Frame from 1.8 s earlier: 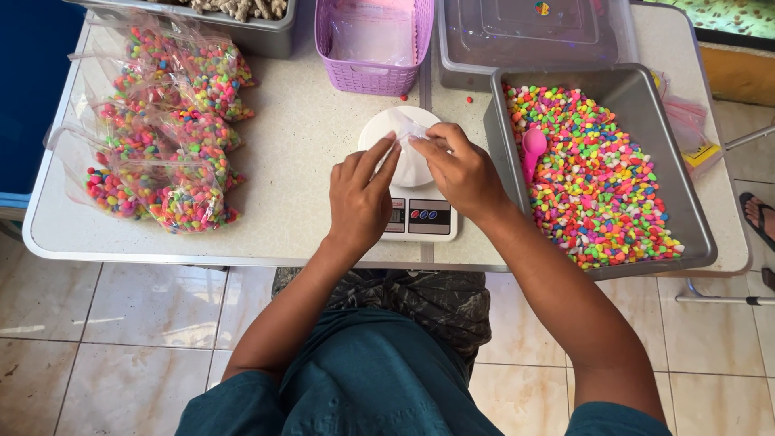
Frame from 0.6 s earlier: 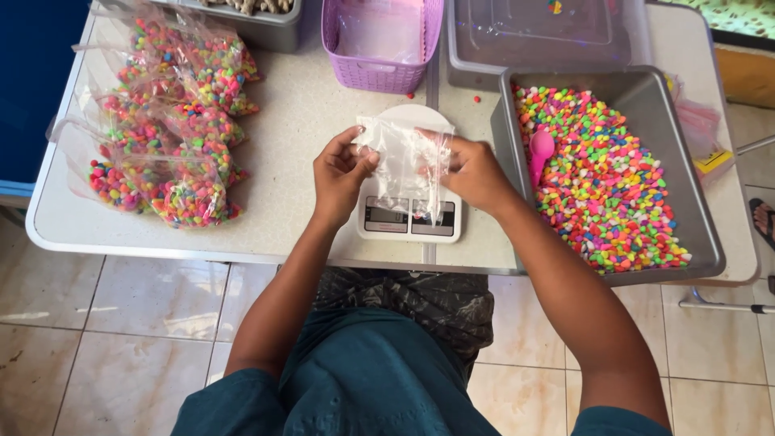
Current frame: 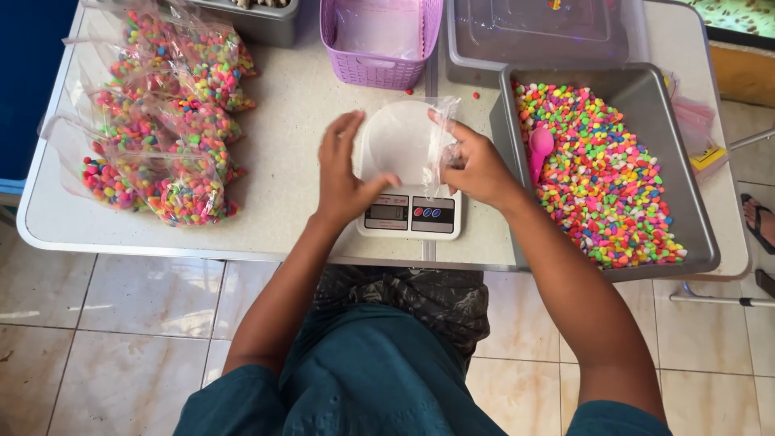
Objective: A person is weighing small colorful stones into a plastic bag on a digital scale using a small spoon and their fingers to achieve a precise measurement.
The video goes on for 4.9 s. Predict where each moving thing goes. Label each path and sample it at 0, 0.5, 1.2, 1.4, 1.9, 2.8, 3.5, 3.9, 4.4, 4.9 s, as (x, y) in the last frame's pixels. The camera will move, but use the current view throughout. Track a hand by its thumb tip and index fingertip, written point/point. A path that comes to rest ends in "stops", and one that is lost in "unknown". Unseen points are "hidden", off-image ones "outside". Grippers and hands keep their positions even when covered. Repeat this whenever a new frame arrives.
small clear plastic bag: (418, 145) (421, 156) (421, 164) (418, 161) (423, 162) (396, 150) (396, 148) (397, 146) (397, 141) (422, 143)
small pink plastic spoon: (540, 149) (540, 149) (540, 149) (540, 149) (540, 149) (558, 122) (572, 164) (553, 170) (561, 168) (565, 156)
left hand: (404, 181)/(363, 111) (427, 232)/(423, 131) (430, 218)/(421, 123) (429, 216)/(423, 125) (431, 210)/(428, 128) (413, 189)/(365, 108) (410, 188)/(363, 109) (412, 182)/(361, 102) (410, 180)/(356, 100) (422, 169)/(379, 90)
right hand: (439, 173)/(433, 116) (429, 183)/(434, 177) (440, 154)/(437, 140) (446, 141)/(431, 150) (438, 144)/(440, 149) (557, 142)/(558, 136) (582, 167)/(566, 175) (567, 166)/(553, 165) (569, 178)/(559, 156) (576, 167)/(569, 145)

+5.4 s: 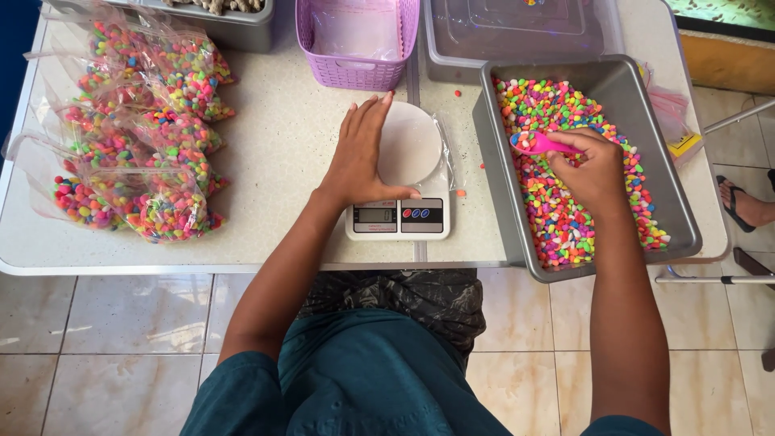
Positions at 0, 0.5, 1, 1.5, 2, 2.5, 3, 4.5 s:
small pink plastic spoon: (540, 144) (538, 146) (539, 147) (535, 138) (448, 130) (417, 128) (437, 124) (465, 126)
left hand: (425, 198)/(390, 94) (425, 205)/(423, 96) (429, 200)/(425, 99) (432, 186)/(387, 83) (434, 190)/(391, 88) (438, 196)/(404, 93) (434, 188)/(402, 93) (430, 127)/(409, 92)
right hand: (549, 157)/(546, 136) (549, 160)/(544, 140) (549, 159)/(544, 141) (545, 149)/(544, 132) (463, 137)/(451, 124) (433, 132)/(424, 136) (451, 132)/(443, 117) (439, 121)/(460, 151)

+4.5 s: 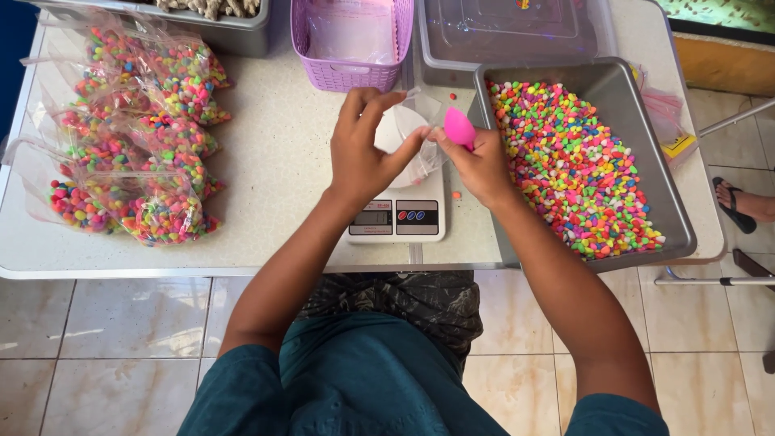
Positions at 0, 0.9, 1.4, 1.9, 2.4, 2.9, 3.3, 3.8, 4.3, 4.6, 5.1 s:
small clear plastic bag: (415, 139) (413, 143) (414, 141) (415, 127) (415, 120) (415, 105) (407, 141) (401, 154) (389, 136) (394, 138) (414, 151)
small pink plastic spoon: (460, 130) (448, 146) (447, 144) (458, 135) (459, 144) (451, 155) (446, 165) (458, 144) (463, 136) (454, 137) (443, 138)
left hand: (426, 131)/(404, 97) (404, 116)/(394, 101) (395, 113)/(400, 96) (374, 111)/(410, 102) (378, 110)/(403, 66) (395, 96)/(407, 50) (385, 145)/(396, 96) (387, 171)/(389, 145) (367, 138)/(384, 97) (366, 148)/(387, 109) (389, 154)/(408, 117)
right hand: (435, 125)/(456, 154) (432, 139)/(427, 144) (435, 141)/(428, 144) (443, 133)/(447, 136) (437, 137)/(444, 128) (435, 146)/(437, 132) (420, 181)/(430, 130) (436, 162)/(445, 122) (440, 154)/(450, 119) (435, 149)/(453, 142) (431, 152)/(454, 157)

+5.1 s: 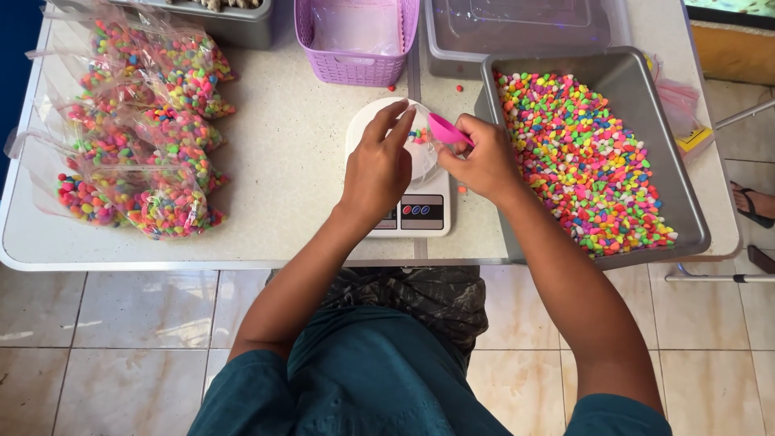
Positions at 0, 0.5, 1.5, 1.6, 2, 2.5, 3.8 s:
small clear plastic bag: (419, 145) (421, 151) (406, 138) (399, 139) stops
small pink plastic spoon: (448, 132) (438, 128) (504, 98) (520, 96) (575, 137) (541, 144) (536, 145)
left hand: (394, 149)/(413, 111) (395, 149)/(416, 120) (417, 183)/(410, 154) (415, 193)/(405, 150) (399, 207)/(385, 171) (389, 202)/(378, 185) (387, 189)/(382, 186)
right hand: (436, 147)/(460, 152) (440, 150)/(453, 148) (497, 105)/(512, 126) (524, 99)/(531, 119) (585, 136)/(597, 138) (551, 148)/(552, 143) (545, 160)/(539, 135)

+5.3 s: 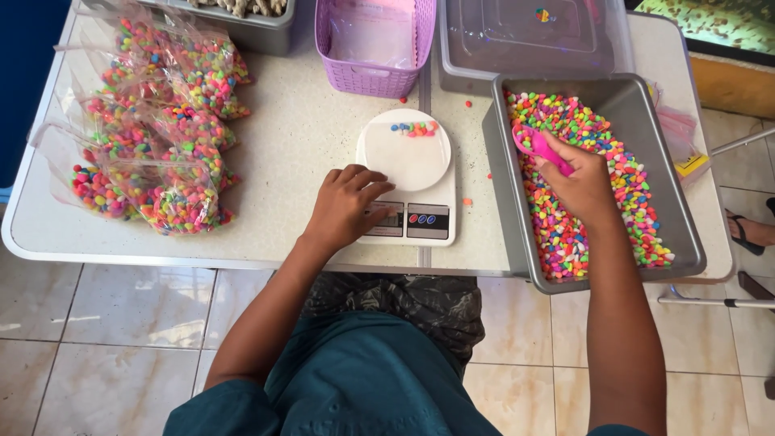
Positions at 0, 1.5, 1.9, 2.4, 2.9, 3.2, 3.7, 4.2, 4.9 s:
small pink plastic spoon: (540, 147) (430, 192) (435, 176) (444, 170) (448, 153) (447, 153) (439, 138) (425, 128) (449, 149)
left hand: (388, 211)/(390, 188) (383, 168)/(400, 170) (385, 167)/(397, 160) (394, 157)/(398, 143) (375, 158)/(390, 148) (373, 157)/(390, 155) (381, 160)/(397, 161) (399, 157)/(400, 148) (384, 151)/(397, 134)
right hand: (541, 167)/(542, 132) (438, 205)/(427, 181) (442, 191)/(434, 167) (452, 185)/(447, 164) (455, 174)/(452, 147) (452, 172)/(445, 147) (442, 154)/(443, 120) (446, 149)/(447, 137) (429, 170)/(460, 192)

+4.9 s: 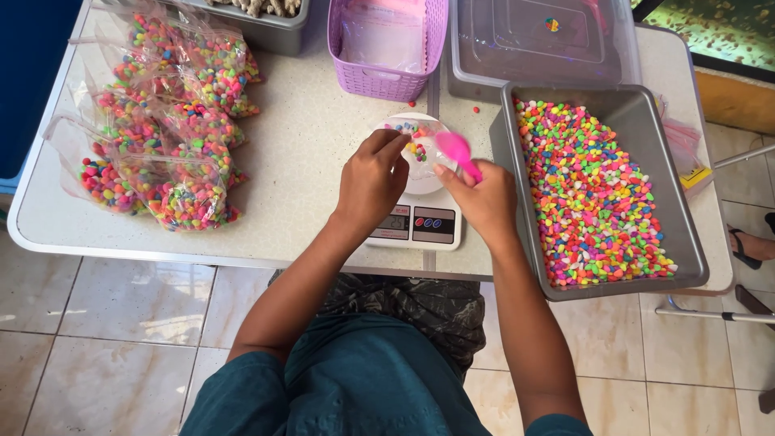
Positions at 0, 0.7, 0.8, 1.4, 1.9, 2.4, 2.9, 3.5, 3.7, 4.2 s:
small clear plastic bag: (418, 145) (430, 155) (431, 155) (430, 156) (426, 155) (426, 160) (424, 163) (412, 164) stops
small pink plastic spoon: (459, 154) (499, 122) (496, 122) (444, 189) (430, 206) (429, 217) (436, 230) (585, 174) (604, 196) (577, 207)
left hand: (396, 154)/(409, 137) (390, 154)/(406, 147) (394, 155)/(411, 147) (401, 163)/(416, 133) (394, 163)/(410, 130) (399, 164)/(416, 155) (403, 173)/(422, 168) (402, 210)/(385, 168) (396, 219)/(373, 165) (396, 220)/(371, 162)
right hand: (439, 174)/(469, 196) (472, 153)/(489, 166) (469, 153)/(487, 165) (438, 175)/(453, 188) (451, 172)/(460, 189) (448, 177)/(458, 196) (431, 200)/(462, 211) (587, 193)/(601, 202) (619, 204)/(624, 214) (575, 201)/(579, 215)

